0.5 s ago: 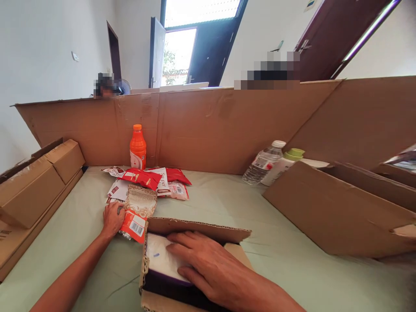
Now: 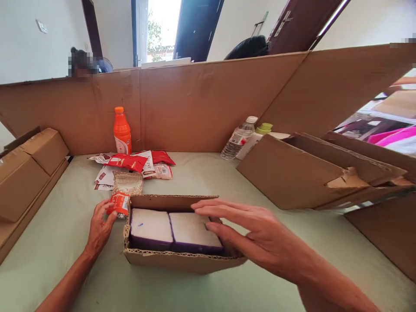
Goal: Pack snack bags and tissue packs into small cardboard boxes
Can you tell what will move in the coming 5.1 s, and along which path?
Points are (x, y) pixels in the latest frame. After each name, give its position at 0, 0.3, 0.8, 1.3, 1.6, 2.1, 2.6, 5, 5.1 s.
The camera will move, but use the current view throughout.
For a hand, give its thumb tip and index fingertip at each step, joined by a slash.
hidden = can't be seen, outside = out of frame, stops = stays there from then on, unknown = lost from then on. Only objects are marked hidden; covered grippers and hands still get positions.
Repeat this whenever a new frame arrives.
small cardboard box with tissue packs: (182, 236) (182, 237) (177, 235) (145, 232) (118, 229) (120, 224) (123, 223) (67, 164) (64, 164)
left hand: (115, 210)/(114, 205) (122, 226)/(122, 210) (120, 261)/(127, 212) (92, 283)/(98, 228) (83, 282)/(78, 235) (102, 276)/(82, 240) (113, 263)/(105, 248) (71, 186)/(67, 184) (73, 186)/(70, 183)
right hand: (208, 222)/(191, 217) (256, 230)/(247, 223) (237, 256)/(218, 233) (191, 221)/(176, 210) (155, 200)/(143, 194) (153, 195)/(142, 188) (136, 196)/(131, 188) unknown

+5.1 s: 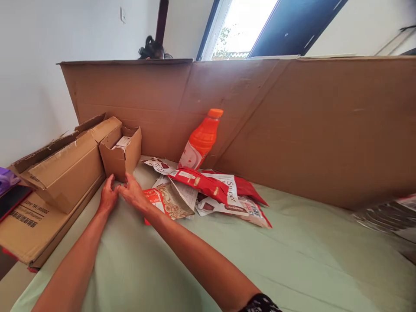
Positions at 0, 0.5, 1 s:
orange and clear snack bag: (166, 201) (200, 223) (239, 249)
white snack packet with brown print: (162, 181) (162, 181) (167, 194)
left hand: (120, 180)/(116, 175) (126, 183)/(121, 175) (158, 200)/(154, 188)
right hand: (118, 186)/(119, 172) (162, 218)/(157, 212) (169, 195)/(167, 191)

